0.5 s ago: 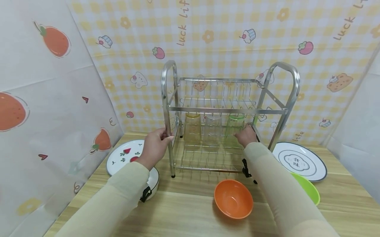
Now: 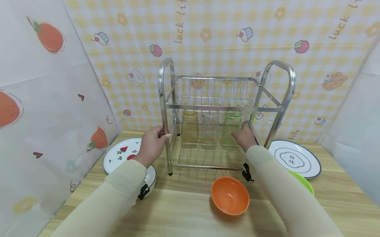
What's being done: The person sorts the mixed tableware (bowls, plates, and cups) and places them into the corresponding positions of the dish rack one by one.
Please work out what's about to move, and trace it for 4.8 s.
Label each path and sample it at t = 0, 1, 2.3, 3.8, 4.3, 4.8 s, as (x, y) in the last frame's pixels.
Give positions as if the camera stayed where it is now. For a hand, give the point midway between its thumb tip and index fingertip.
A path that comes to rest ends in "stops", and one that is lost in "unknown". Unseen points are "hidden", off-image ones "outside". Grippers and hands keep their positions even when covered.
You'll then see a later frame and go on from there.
white ribbed bowl with dark rim: (150, 178) (150, 178) (150, 178) (136, 184) stops
left hand: (168, 135) (167, 135) (129, 160) (121, 185) stops
right hand: (238, 127) (238, 146) (233, 168) (228, 180) stops

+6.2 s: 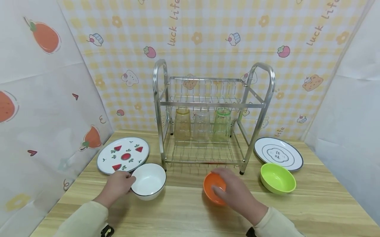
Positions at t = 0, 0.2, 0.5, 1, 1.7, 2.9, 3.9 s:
white ribbed bowl with dark rim: (148, 181) (153, 181) (160, 183) (170, 182) (178, 180) (181, 174) (182, 159)
left hand: (129, 184) (134, 183) (141, 183) (151, 183) (159, 180) (165, 173) (153, 144)
right hand: (210, 181) (207, 182) (197, 188) (181, 198) (177, 203) (183, 197) (181, 175)

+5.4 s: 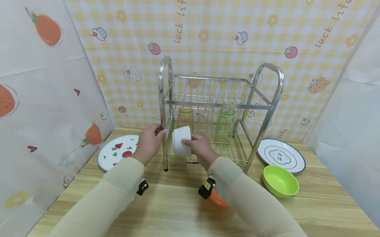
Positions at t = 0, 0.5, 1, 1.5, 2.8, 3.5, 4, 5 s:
left hand: (163, 130) (163, 130) (163, 131) (163, 131) (163, 132) (163, 132) (162, 134) (164, 153)
right hand: (180, 139) (178, 138) (177, 138) (180, 137) (178, 140) (176, 142) (178, 143) (191, 141)

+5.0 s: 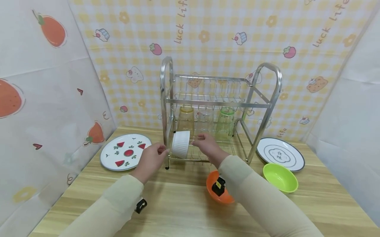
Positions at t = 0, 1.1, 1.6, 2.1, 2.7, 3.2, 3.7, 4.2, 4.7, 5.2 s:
orange plastic bowl: (220, 188) (220, 188) (220, 188) (220, 188) (232, 178) (232, 177) (225, 180) (223, 181) (221, 182) (215, 180)
left hand: (165, 150) (190, 166) (198, 171) (205, 177) (208, 181) (207, 182) (200, 182) (195, 181) (191, 179) (190, 175)
right hand: (192, 139) (209, 160) (221, 170) (225, 176) (227, 180) (226, 181) (219, 191) (213, 202) (210, 205) (207, 202)

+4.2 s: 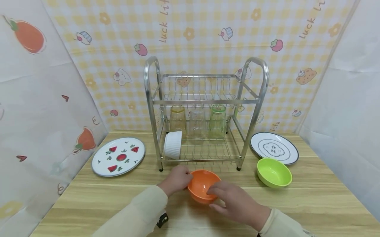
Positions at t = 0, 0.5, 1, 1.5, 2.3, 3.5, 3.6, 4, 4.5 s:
orange plastic bowl: (204, 186) (200, 186) (197, 183) (198, 175) (203, 151) (195, 144) (194, 144) (191, 144) (189, 145)
left hand: (188, 182) (184, 180) (183, 177) (183, 161) (161, 147) (154, 142) (155, 142) (155, 140) (156, 137)
right hand: (207, 202) (203, 206) (200, 204) (200, 196) (205, 170) (194, 145) (193, 146) (190, 144) (188, 145)

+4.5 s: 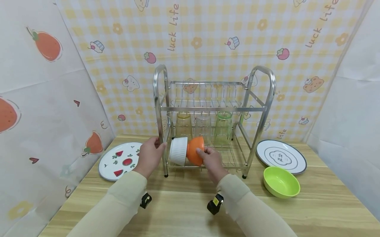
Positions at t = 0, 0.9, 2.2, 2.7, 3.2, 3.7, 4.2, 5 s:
left hand: (162, 142) (162, 142) (162, 142) (161, 142) (160, 143) (155, 148) (161, 153) (167, 163)
right hand: (194, 150) (194, 151) (192, 154) (194, 155) (198, 156) (206, 161) (215, 169) (241, 174)

